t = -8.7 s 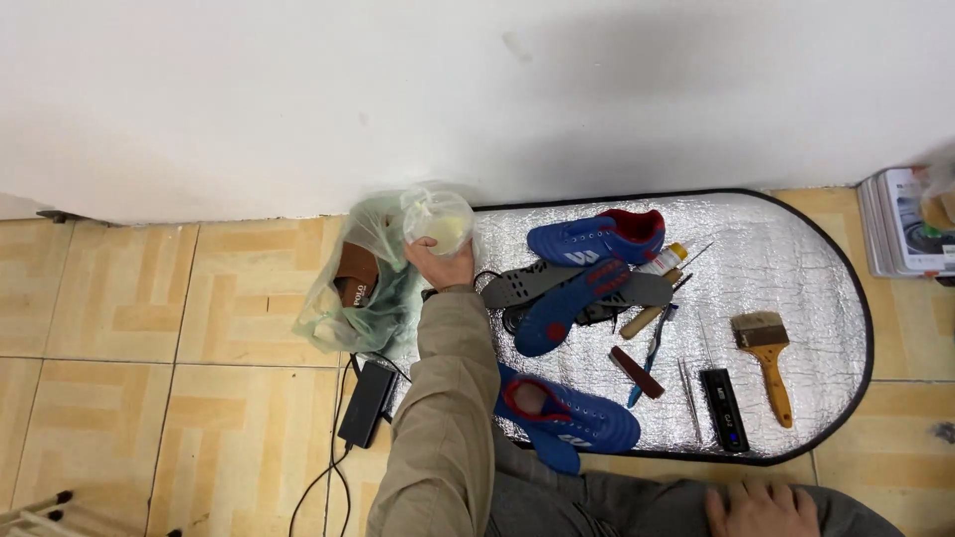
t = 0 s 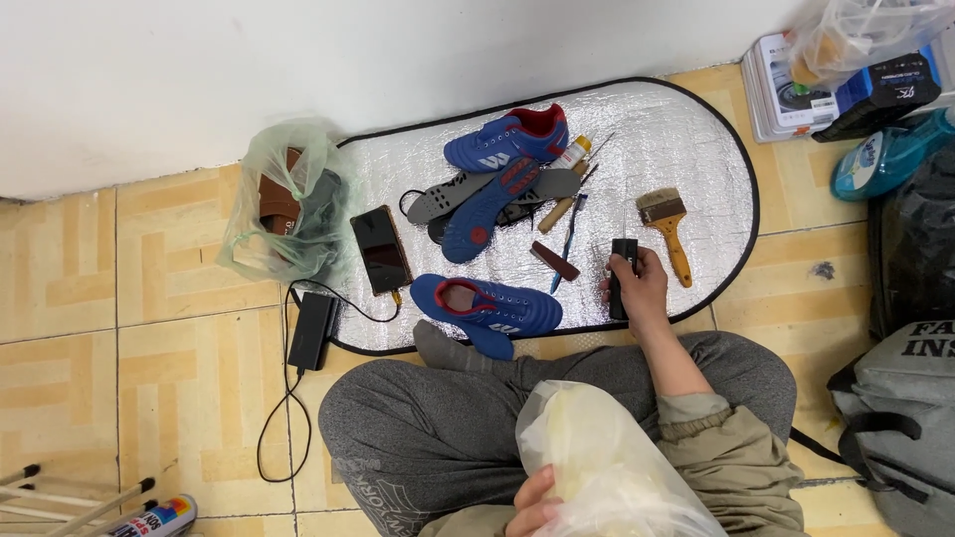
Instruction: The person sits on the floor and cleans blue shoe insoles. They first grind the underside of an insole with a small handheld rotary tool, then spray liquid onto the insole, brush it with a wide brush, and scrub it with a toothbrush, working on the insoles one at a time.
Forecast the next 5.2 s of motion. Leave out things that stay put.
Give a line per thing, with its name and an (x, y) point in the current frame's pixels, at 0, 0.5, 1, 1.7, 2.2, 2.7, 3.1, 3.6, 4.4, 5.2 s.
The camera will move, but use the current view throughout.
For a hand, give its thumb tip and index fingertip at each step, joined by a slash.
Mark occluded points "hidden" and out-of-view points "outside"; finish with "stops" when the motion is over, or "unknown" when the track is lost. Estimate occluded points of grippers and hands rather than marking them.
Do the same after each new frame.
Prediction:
plastic drink cup in a clear bag: hidden (594, 458) (503, 360) (328, 125) stops
black handheld rotary tool: (622, 276) (610, 281) (612, 261) (620, 248) (622, 248) (625, 254) (625, 254) (626, 252) (629, 250) (621, 331)
blue soccer shoe with red lining: (489, 306) (489, 306) (489, 306) (489, 306) (489, 306) (471, 299) (466, 297) (600, 194) (571, 191) (571, 191)
blue insole: (489, 209) (489, 209) (489, 209) (489, 209) (489, 209) (489, 209) (489, 209) (484, 200) (492, 204) (464, 339)
right hand: (614, 255)/(622, 252) (602, 264)/(609, 257) (605, 245)/(618, 245) (613, 256)/(635, 232) (611, 266)/(640, 237) (531, 316)/(533, 269) (517, 335)/(515, 279) (579, 253)/(626, 224) (616, 254)/(643, 245) (637, 305)/(606, 297)

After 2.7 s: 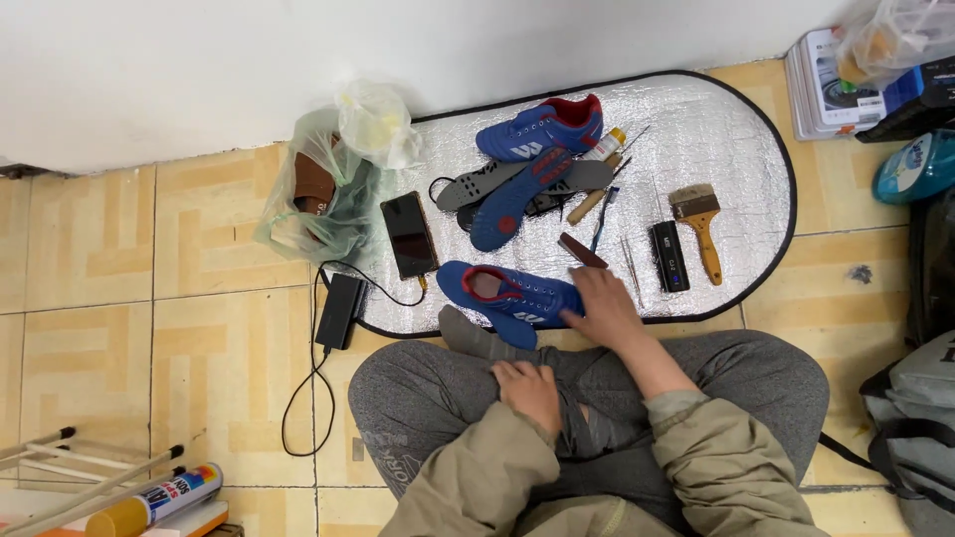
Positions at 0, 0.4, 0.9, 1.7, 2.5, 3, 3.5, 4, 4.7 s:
black handheld rotary tool: (670, 257) (670, 257) (670, 256) (669, 254) (678, 337) (683, 366) (697, 345) (673, 321) (658, 371)
blue soccer shoe with red lining: (510, 295) (506, 293) (652, 196) (624, 190) stops
blue insole: (516, 198) (516, 198) (529, 198) (546, 204) (554, 321) (574, 326) (546, 203) (537, 202) (537, 202)
blue insole: (510, 328) (510, 328) (510, 328) (510, 328) (510, 328) (510, 328) (510, 328) (497, 307) (539, 316)
left hand: (546, 401)/(533, 373) (513, 337)/(501, 318) (519, 254)/(492, 220) (529, 239)/(540, 221) (518, 366)/(581, 338) (534, 367)/(599, 328) (543, 223)/(527, 208) (483, 284)/(431, 274) (518, 295)/(517, 275)
right hand: (570, 315)/(576, 269) (556, 333)/(556, 278) (624, 255)/(676, 228) (657, 258)/(685, 250) (703, 310)/(667, 301) (715, 346)/(670, 311) (722, 310)/(684, 287) (696, 288)/(669, 276) (680, 338)/(648, 307)

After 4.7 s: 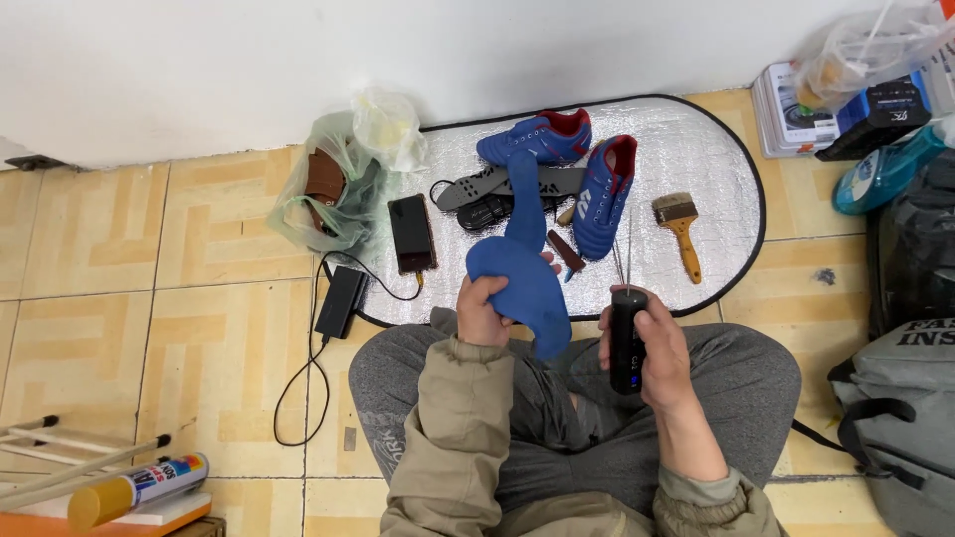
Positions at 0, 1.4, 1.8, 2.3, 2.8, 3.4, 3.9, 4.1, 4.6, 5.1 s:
black handheld rotary tool: (627, 340) (584, 328) (573, 335) (581, 333) (602, 324) (699, 193) (722, 173) stops
blue insole: (525, 203) (525, 203) (525, 203) (525, 203) (525, 203) (525, 203) (525, 203) (519, 203) (485, 228) (593, 258)
blue insole: (522, 291) (536, 276) (545, 283) (548, 291) (557, 303) (527, 310) (534, 322) (534, 322) (526, 304) hidden
left hand: (504, 276)/(503, 259) (481, 260)/(547, 221) (489, 261)/(556, 229) (485, 267)/(562, 236) (517, 264)/(566, 247) (506, 291)/(478, 280) (534, 260)/(494, 234) (533, 257)/(497, 229) (515, 256)/(466, 250) (583, 288)/(578, 276)
right hand: (644, 309)/(617, 286) (580, 338)/(594, 300) (573, 342)/(584, 306) (576, 341)/(587, 307) (598, 331)/(616, 303) (691, 204)/(708, 178) (669, 209)/(676, 186) (634, 276)/(635, 268) (536, 323)/(542, 296) (610, 272)/(613, 256)

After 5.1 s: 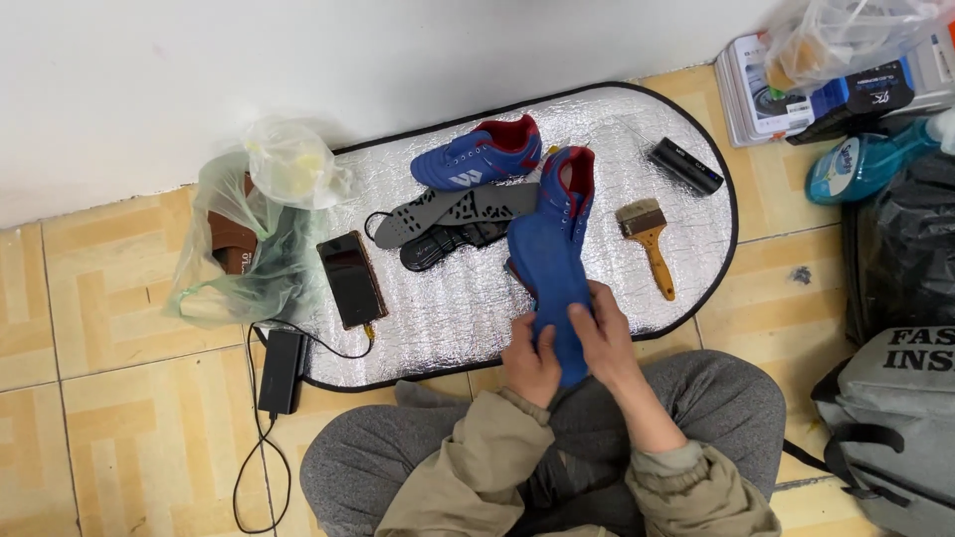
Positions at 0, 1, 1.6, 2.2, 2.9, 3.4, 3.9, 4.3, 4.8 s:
blue insole: (552, 291) (609, 232) (609, 232) (615, 304) (591, 364) (512, 331) (555, 366) (530, 346) (510, 333)
wide brush with yellow handle: (648, 240) (674, 226) (705, 256) (639, 373) (784, 382) (614, 387) (618, 356) (708, 280) (655, 258)
left hand: (544, 327)/(537, 312) (450, 265)/(437, 256) (614, 281)/(601, 274) (532, 333)/(559, 291) (474, 378)/(548, 351) (476, 383)/(526, 288) (502, 330)/(611, 341) (497, 313)/(579, 326) (479, 304)/(546, 284)
right hand: (573, 310)/(574, 288) (664, 252)/(683, 247) (727, 278)/(745, 266) (691, 370)/(709, 356) (791, 353)/(767, 378) (644, 359)/(623, 366) (598, 361)/(601, 342) (707, 273)/(705, 273) (921, 135)/outside

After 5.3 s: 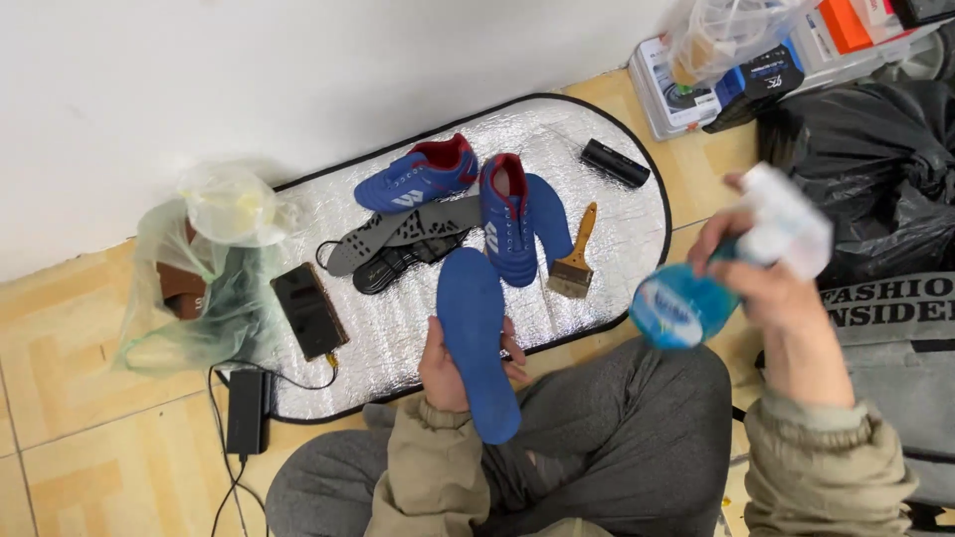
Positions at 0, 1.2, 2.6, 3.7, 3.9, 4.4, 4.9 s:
blue insole: (477, 342) (502, 444) (466, 373) (509, 462) (512, 486) (529, 491) (520, 486)
wide brush with yellow handle: (576, 257) (576, 257) (576, 257) (735, 350) (650, 443) (598, 498) outside
teal spray bottle with white nozzle: (719, 280) (625, 487) (769, 169) (768, 248) stops
left hand: (433, 317)/(499, 304) (445, 396)/(533, 393) (412, 352)/(490, 338) (450, 426)/(536, 403) (445, 445)/(540, 427) (469, 456)/(557, 440) (462, 446)/(555, 431)
right hand: (715, 274)/(726, 192) (571, 470)/(561, 451) (754, 158)/(809, 132) (732, 354)/(743, 319) (610, 465)/(617, 441) (582, 527)/(576, 513) outside

